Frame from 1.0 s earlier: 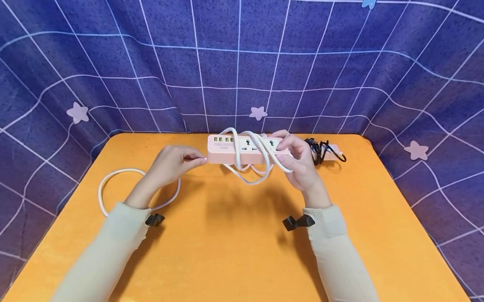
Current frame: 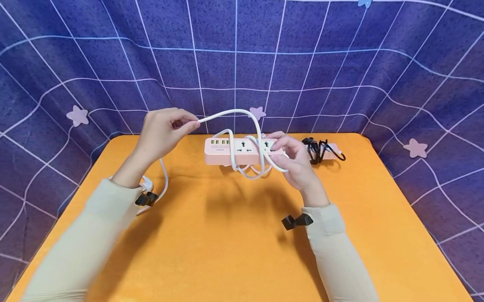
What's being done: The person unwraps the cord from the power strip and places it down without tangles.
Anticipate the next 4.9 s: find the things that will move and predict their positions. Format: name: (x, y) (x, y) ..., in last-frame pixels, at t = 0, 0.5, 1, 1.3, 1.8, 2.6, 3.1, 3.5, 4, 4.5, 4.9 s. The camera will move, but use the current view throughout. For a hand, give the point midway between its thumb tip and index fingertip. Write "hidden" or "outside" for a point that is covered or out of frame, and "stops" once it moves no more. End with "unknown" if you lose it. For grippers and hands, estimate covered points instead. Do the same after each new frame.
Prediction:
pink power strip with white cord: (244, 151) (244, 150) (245, 149) (245, 148) (245, 148) (248, 144) (251, 140) stops
left hand: (193, 123) (190, 114) (188, 112) (185, 110) (180, 110) (180, 118) (179, 138) (162, 159) (133, 182) (114, 202) (92, 213)
right hand: (267, 155) (266, 155) (266, 154) (266, 153) (265, 153) (268, 149) stops

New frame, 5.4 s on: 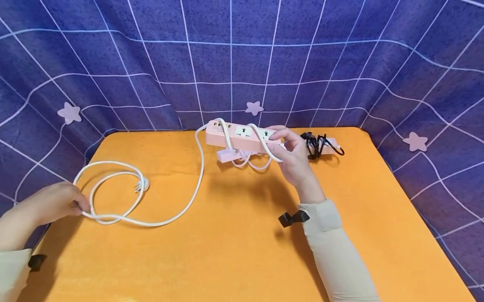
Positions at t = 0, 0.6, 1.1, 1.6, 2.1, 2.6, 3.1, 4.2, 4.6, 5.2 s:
left hand: (78, 213) (100, 191) (144, 152) (181, 137) (191, 133) (188, 134) (185, 129) (194, 150) (199, 164) (200, 190)

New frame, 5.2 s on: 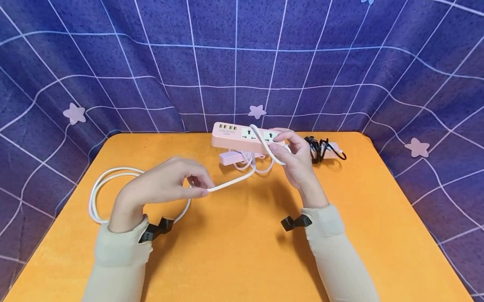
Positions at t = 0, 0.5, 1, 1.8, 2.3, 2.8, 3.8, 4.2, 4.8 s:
pink power strip with white cord: (249, 139) (249, 139) (248, 139) (246, 143) (244, 147) (243, 152) (243, 149) (244, 146) (246, 143)
left hand: (204, 192) (204, 197) (204, 193) (201, 169) (199, 153) (190, 139) (178, 126) (178, 128) (177, 134)
right hand: (268, 143) (269, 143) (269, 145) (268, 147) (265, 150) (262, 154) (261, 152) stops

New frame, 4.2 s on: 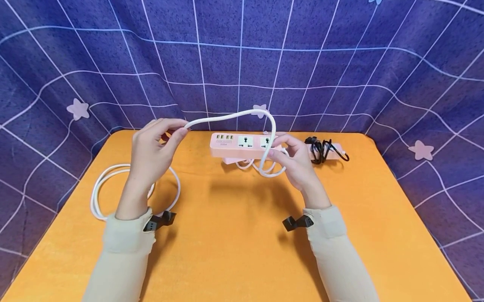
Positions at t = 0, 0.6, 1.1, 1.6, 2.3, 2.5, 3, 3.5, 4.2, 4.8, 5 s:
pink power strip with white cord: (248, 145) (250, 143) (250, 142) (246, 142) (221, 140) (209, 141) (185, 142) (171, 140) (152, 155) stops
left hand: (182, 126) (181, 132) (183, 141) (153, 162) (101, 146) (93, 141) (76, 169) (69, 209) (85, 220) stops
right hand: (266, 150) (266, 148) (267, 147) (264, 147) (236, 147) (222, 149) (191, 147) (172, 142) (153, 153) (164, 162) (171, 160)

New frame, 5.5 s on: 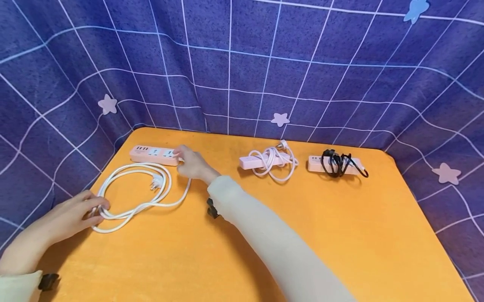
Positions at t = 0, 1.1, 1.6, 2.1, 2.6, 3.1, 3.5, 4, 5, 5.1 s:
left hand: (99, 214) (139, 173) (205, 154) (232, 153) (234, 155) (232, 156) (231, 156) (229, 155) stops
right hand: (172, 160) (251, 132) (298, 140) (299, 150) (292, 153) (290, 159) (288, 164) (283, 164) (275, 162) (274, 161)

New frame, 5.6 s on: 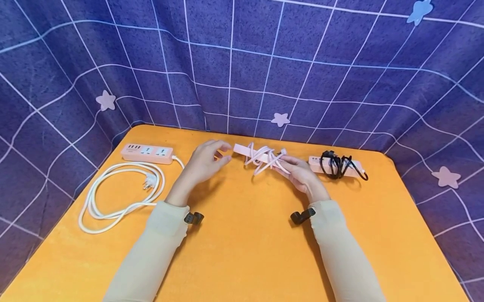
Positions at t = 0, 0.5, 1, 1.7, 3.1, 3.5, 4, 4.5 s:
lilac power strip with lilac cord: (261, 157) (262, 156) (261, 160) (268, 157) (267, 165) (268, 165) (272, 160) (282, 154)
left hand: (226, 153) (226, 153) (225, 151) (227, 147) (285, 155) (287, 150) (285, 133) (269, 127)
right hand: (272, 160) (271, 160) (272, 162) (283, 164) (279, 168) (280, 168) (285, 164) (295, 159)

